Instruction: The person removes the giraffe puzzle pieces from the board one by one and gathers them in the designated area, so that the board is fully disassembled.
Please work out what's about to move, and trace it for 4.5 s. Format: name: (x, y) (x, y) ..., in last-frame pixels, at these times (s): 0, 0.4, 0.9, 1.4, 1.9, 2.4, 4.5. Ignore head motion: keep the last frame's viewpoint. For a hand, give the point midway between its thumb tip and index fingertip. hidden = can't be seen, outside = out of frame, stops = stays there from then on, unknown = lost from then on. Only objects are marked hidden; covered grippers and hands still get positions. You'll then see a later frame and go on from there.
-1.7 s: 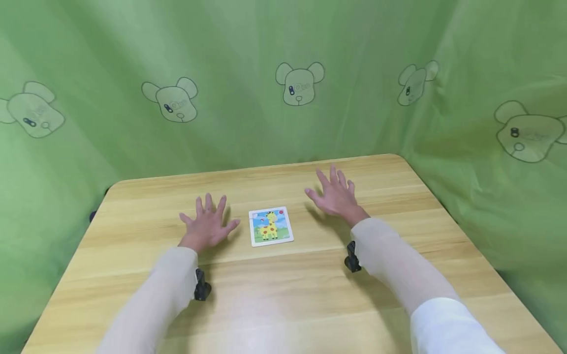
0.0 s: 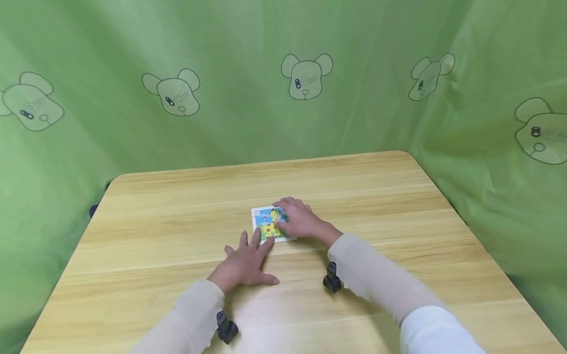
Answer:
right hand: (288, 213) (283, 214) (278, 215) (275, 214) stops

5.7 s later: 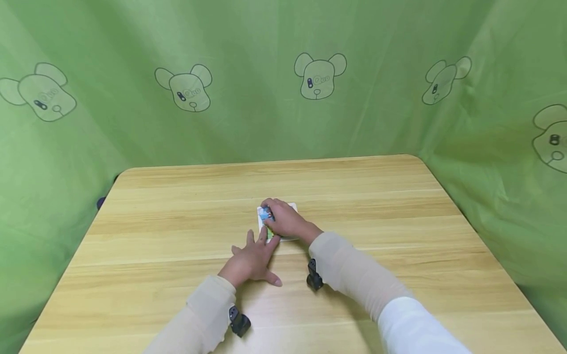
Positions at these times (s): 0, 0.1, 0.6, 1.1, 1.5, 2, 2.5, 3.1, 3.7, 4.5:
blue puzzle piece with white cloud: (265, 212) (265, 212) (269, 212) (280, 211) (292, 210) (312, 208) (325, 207) stops
right hand: (277, 213) (277, 212) (281, 211) (291, 210) (303, 209) (323, 207) (337, 206) (340, 207) (336, 204) (307, 206)

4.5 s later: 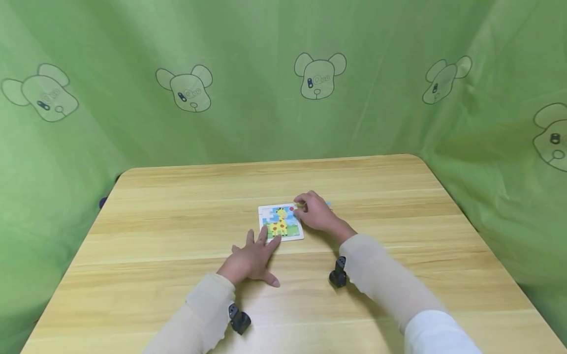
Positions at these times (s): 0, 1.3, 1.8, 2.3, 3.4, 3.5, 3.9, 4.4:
right hand: (307, 205) (286, 214) (286, 215) (286, 215) (290, 209) stops

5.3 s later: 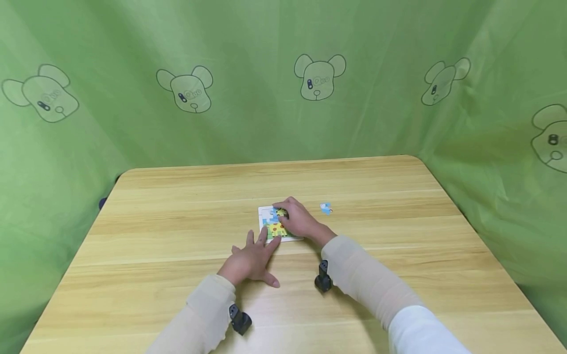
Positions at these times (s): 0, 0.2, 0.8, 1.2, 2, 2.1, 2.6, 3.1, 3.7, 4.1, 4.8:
giraffe head puzzle piece: (280, 211) (281, 211) (295, 209) (315, 205) (345, 205) stops
right hand: (290, 210) (291, 209) (306, 207) (326, 204) (358, 204) (357, 205) (355, 204) (356, 204) (358, 204) (353, 199) (319, 199)

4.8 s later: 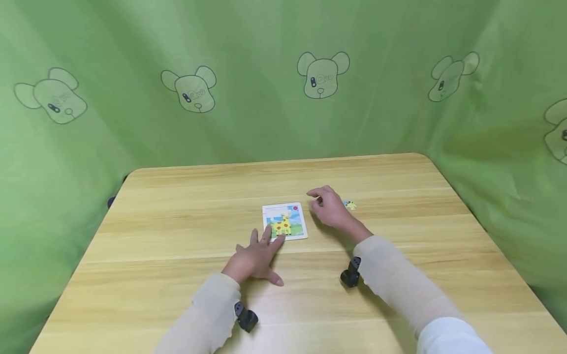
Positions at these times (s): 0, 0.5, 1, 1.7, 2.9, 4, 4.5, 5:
blue puzzle piece with red sun: (294, 209) (294, 209) (295, 212) (295, 212) (297, 211) (293, 207) (300, 206) (314, 200)
right hand: (323, 198) (307, 212) (304, 214) (303, 215) (303, 214) (306, 205) (311, 203) (326, 199)

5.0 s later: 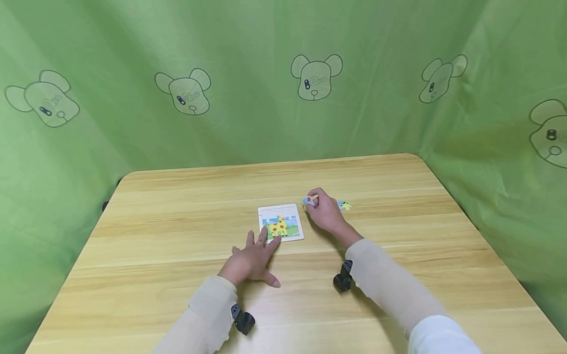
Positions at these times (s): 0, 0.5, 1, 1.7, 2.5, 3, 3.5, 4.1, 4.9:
blue puzzle piece with red sun: (309, 201) (329, 194) (349, 195) (364, 202) stops
right hand: (321, 199) (341, 194) (361, 194) (376, 200) (375, 202) (377, 199) (357, 194) (324, 200) (295, 213)

